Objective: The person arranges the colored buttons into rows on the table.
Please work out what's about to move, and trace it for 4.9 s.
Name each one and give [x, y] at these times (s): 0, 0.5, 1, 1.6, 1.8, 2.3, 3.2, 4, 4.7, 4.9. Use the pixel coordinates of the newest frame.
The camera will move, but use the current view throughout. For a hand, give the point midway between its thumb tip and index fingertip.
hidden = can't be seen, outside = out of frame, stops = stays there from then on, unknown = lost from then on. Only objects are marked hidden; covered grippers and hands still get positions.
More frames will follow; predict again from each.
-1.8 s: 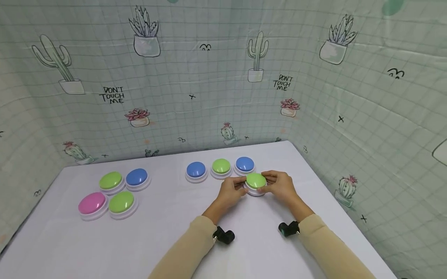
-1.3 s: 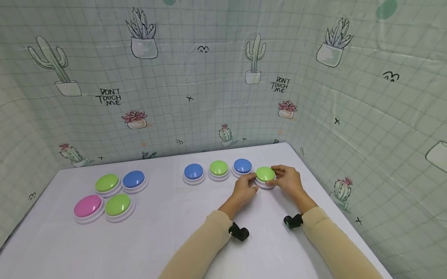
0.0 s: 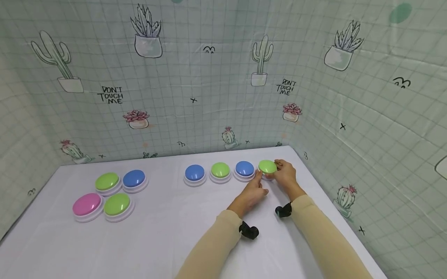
left hand: [266, 180] [265, 179] [265, 180] [267, 180] [267, 181] [253, 189] [138, 186] [115, 202] stops
right hand: [272, 167] [272, 167] [272, 167] [274, 170] [275, 170] [273, 164] [163, 172] [124, 199] stops

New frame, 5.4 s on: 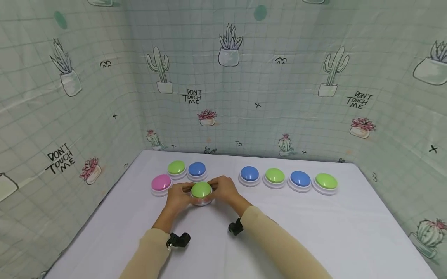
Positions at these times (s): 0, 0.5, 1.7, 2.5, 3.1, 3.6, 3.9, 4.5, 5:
green button with white base: [201, 191] [231, 193] [255, 189] stops
pink button with white base: [161, 184] [161, 184] [161, 184] [161, 184] [161, 184] [161, 184] [161, 184] [161, 184] [174, 185]
left hand: [201, 191] [230, 191] [252, 188] [251, 187] [250, 187] [245, 186] [227, 182] [161, 176] [178, 182]
right hand: [208, 190] [237, 192] [260, 189] [261, 187] [261, 187] [259, 184] [246, 175] [202, 186] [205, 185]

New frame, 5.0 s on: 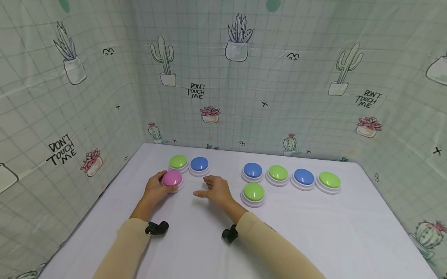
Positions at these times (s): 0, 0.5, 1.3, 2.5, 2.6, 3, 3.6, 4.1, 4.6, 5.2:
pink button with white base: [172, 181] [200, 186] [201, 187] [202, 188] [202, 189] [204, 191] [221, 187] [253, 182] [279, 186] [286, 193]
left hand: [174, 179] [197, 185] [198, 187] [199, 188] [199, 188] [200, 190] [218, 186] [248, 180] [274, 184] [281, 192]
right hand: [201, 185] [206, 183] [208, 185] [209, 187] [209, 187] [211, 189] [228, 185] [259, 181] [284, 185] [290, 192]

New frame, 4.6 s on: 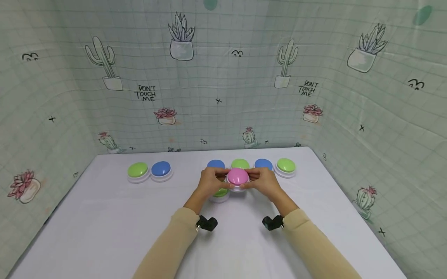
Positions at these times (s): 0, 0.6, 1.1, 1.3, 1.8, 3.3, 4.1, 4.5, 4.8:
pink button with white base: [237, 178] [244, 185] stops
blue button with white base: [161, 170] [161, 170] [161, 170] [161, 170] [161, 170] [161, 170] [161, 175] [164, 186] [166, 189]
left hand: [234, 177] [242, 184] [241, 185] [241, 185] [240, 188] [177, 161] [164, 173] [166, 183] [166, 187]
right hand: [244, 177] [250, 183] [251, 185] [251, 185] [250, 187] [233, 171] [180, 178] [177, 184] [175, 187]

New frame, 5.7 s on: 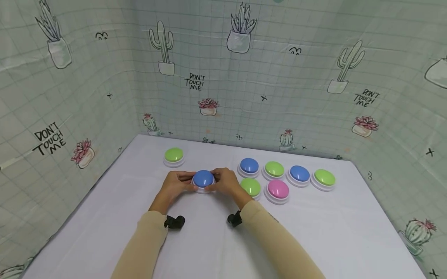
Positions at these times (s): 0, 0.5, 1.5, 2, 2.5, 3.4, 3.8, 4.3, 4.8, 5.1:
blue button with white base: [203, 181] [204, 181] [211, 186] [232, 178] [267, 178] [310, 192] [311, 196] stops
left hand: [200, 180] [200, 180] [206, 183] [226, 177] [260, 176] [305, 189] [306, 195] stops
right hand: [210, 179] [210, 180] [217, 183] [237, 176] [271, 176] [315, 191] [315, 196] stops

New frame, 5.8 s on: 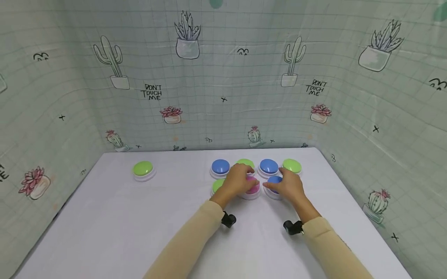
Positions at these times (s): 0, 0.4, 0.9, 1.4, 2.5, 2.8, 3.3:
green button with white base: [143, 170] [143, 170] [143, 170] [146, 169] [174, 180] stops
left hand: [258, 176] [211, 162] [146, 159] [149, 167] [172, 180] stops
right hand: [274, 175] [234, 169] [192, 178] [188, 181] [183, 178] stops

